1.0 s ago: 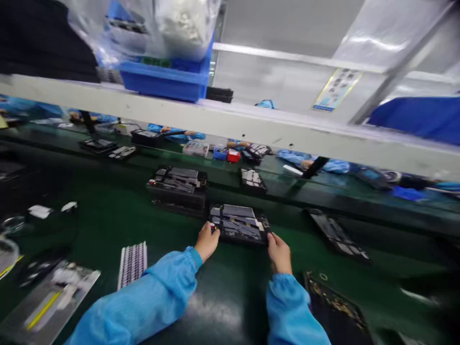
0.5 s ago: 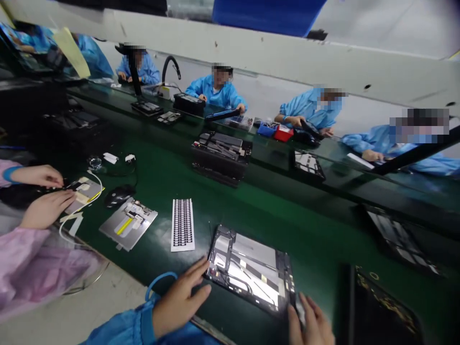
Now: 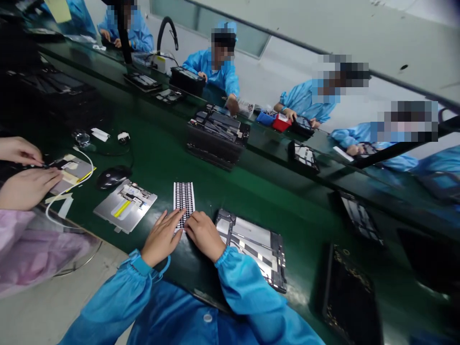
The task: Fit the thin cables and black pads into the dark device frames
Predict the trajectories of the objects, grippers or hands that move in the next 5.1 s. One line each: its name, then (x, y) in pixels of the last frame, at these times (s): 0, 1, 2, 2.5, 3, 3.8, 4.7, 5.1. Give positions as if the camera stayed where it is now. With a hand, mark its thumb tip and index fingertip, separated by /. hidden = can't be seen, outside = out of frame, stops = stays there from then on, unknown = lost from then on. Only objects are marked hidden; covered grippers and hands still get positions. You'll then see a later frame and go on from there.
dark device frame with silver panel: (253, 247) (254, 237) stops
left hand: (181, 228)/(188, 209) (237, 263)/(243, 255) (238, 261)/(240, 262) (239, 260)/(241, 263) (240, 261)/(241, 263) (233, 257)/(238, 258) (233, 259)/(239, 260) (229, 257)/(237, 257)
right hand: (186, 227)/(186, 228) (248, 270)/(243, 266) (251, 272)/(247, 264) (251, 269)/(247, 264) (250, 269)/(246, 263) (245, 274)/(247, 260) (245, 265)/(242, 262) (241, 277)/(239, 262)

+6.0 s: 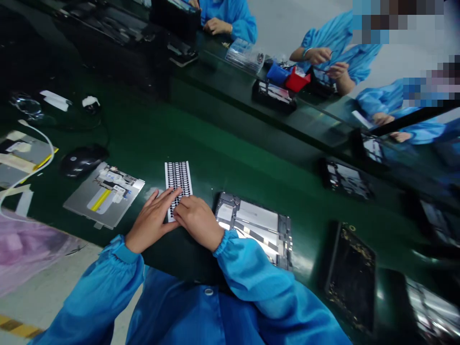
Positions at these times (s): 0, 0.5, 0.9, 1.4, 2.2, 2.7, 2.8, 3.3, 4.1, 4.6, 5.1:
dark device frame with silver panel: (255, 230) (255, 230) (255, 230) (250, 223) (251, 223) (254, 225) (255, 225) (257, 224) (260, 225) (262, 227) (266, 226)
left hand: (177, 217)/(182, 191) (172, 215)/(180, 186) (219, 239)/(225, 226) (273, 261)/(273, 261) (273, 259)/(273, 263) (276, 259)/(274, 261) (277, 259)/(275, 262) (276, 259)/(276, 263) (277, 259)/(274, 258) (274, 258)/(275, 256) (258, 253)/(260, 246)
right hand: (173, 214)/(177, 216) (173, 213)/(174, 212) (301, 270)/(295, 267) (283, 266)/(275, 263) (281, 266)/(273, 261) (287, 266)/(284, 262) (287, 266)/(283, 261) (288, 267)/(284, 263) (288, 268)/(290, 264) (284, 271)/(284, 265) (279, 279)/(285, 261)

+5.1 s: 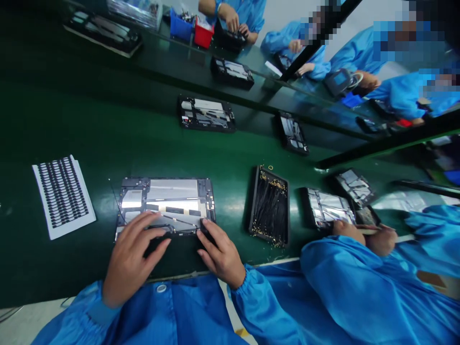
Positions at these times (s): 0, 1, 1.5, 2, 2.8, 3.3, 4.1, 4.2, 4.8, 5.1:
dark device frame with silver panel: (166, 206) (169, 159) stops
dark device frame with silver panel: (207, 114) (186, 104) (179, 160) (163, 227) (155, 216) (163, 210) (168, 208) stops
left hand: (163, 237)/(164, 229) (168, 109)/(162, 105) (127, 192)/(125, 168) (108, 252)/(119, 233) (49, 240)/(31, 206) (145, 254)/(155, 236) (152, 244)/(158, 243) (152, 244)/(158, 244) (156, 243)/(159, 244) (155, 242)/(160, 243)
right hand: (199, 249)/(195, 231) (212, 113)/(217, 111) (229, 181)/(227, 178) (212, 232)/(219, 223) (52, 226)/(55, 227) (175, 253)/(167, 251) (164, 246)/(158, 242) (164, 248)/(157, 243) (169, 244)/(164, 242) (169, 244)/(164, 241)

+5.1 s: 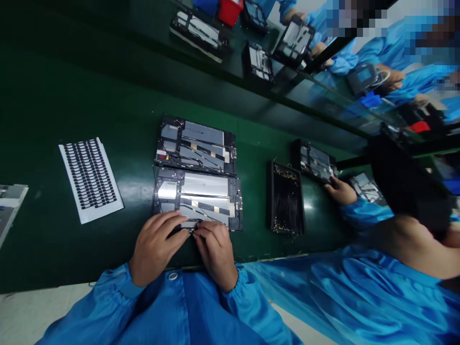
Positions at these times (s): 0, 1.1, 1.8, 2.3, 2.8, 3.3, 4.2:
dark device frame with silver panel: (198, 197) (196, 205) (191, 206) (191, 206) (195, 199) stops
left hand: (185, 233)/(189, 234) (120, 226)/(122, 224) (86, 220)/(87, 192) (90, 216)/(91, 197) (219, 228)/(219, 229) (219, 228)/(220, 230) (225, 227)/(223, 230)
right hand: (198, 235)/(193, 232) (191, 249)/(185, 237) (100, 213)/(105, 212) (220, 215)/(217, 218) (229, 231)/(225, 230) (226, 231)/(222, 229) (233, 232)/(229, 230)

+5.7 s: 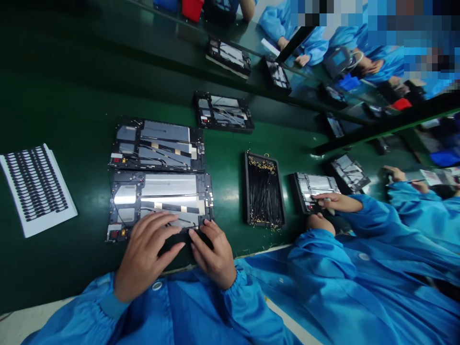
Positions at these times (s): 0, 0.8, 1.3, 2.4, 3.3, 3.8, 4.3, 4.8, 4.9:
dark device frame with silver panel: (160, 204) (165, 205) (160, 209) (159, 148) stops
dark device frame with silver panel: (224, 112) (224, 112) (224, 112) (178, 97) (130, 252) (62, 265) (62, 265) (137, 224) (138, 224)
left hand: (178, 240)/(181, 228) (148, 238)/(138, 237) (118, 247)/(104, 220) (157, 87)/(151, 84) (76, 265)/(90, 242) (48, 231)/(42, 201) (44, 230)/(42, 203) (149, 257)/(155, 249) (146, 258)/(153, 249)
right hand: (196, 243)/(190, 230) (202, 240)/(200, 227) (208, 233)/(211, 214) (207, 97)/(210, 96) (196, 228)/(198, 211) (61, 222)/(65, 224) (111, 220)/(113, 225) (167, 263)/(160, 263) (162, 263)/(155, 262)

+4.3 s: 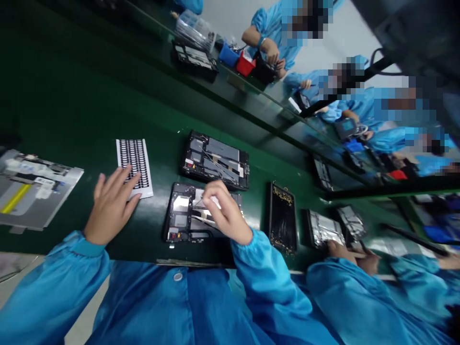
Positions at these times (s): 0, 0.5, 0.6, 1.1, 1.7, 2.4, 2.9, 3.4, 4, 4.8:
dark device frame with silver panel: (199, 213) (213, 209) (214, 209) (213, 207) (212, 208) (212, 208) (211, 207) (210, 208) (207, 212) (210, 214)
left hand: (140, 196)/(141, 177) (202, 240)/(207, 235) (200, 240)/(204, 235) (198, 241)/(203, 237) (198, 241)/(203, 242) (200, 240)/(202, 243) (201, 240)/(202, 243) (201, 240)/(202, 243) (170, 233)/(174, 228) (139, 194)/(143, 172)
right hand: (203, 200)/(200, 204) (215, 248)/(211, 247) (211, 247)/(207, 245) (204, 244)/(200, 240) (208, 244)/(205, 240) (210, 244)/(207, 241) (209, 244)/(206, 242) (209, 245)/(205, 239) (201, 255)/(197, 243) (144, 185)/(145, 186)

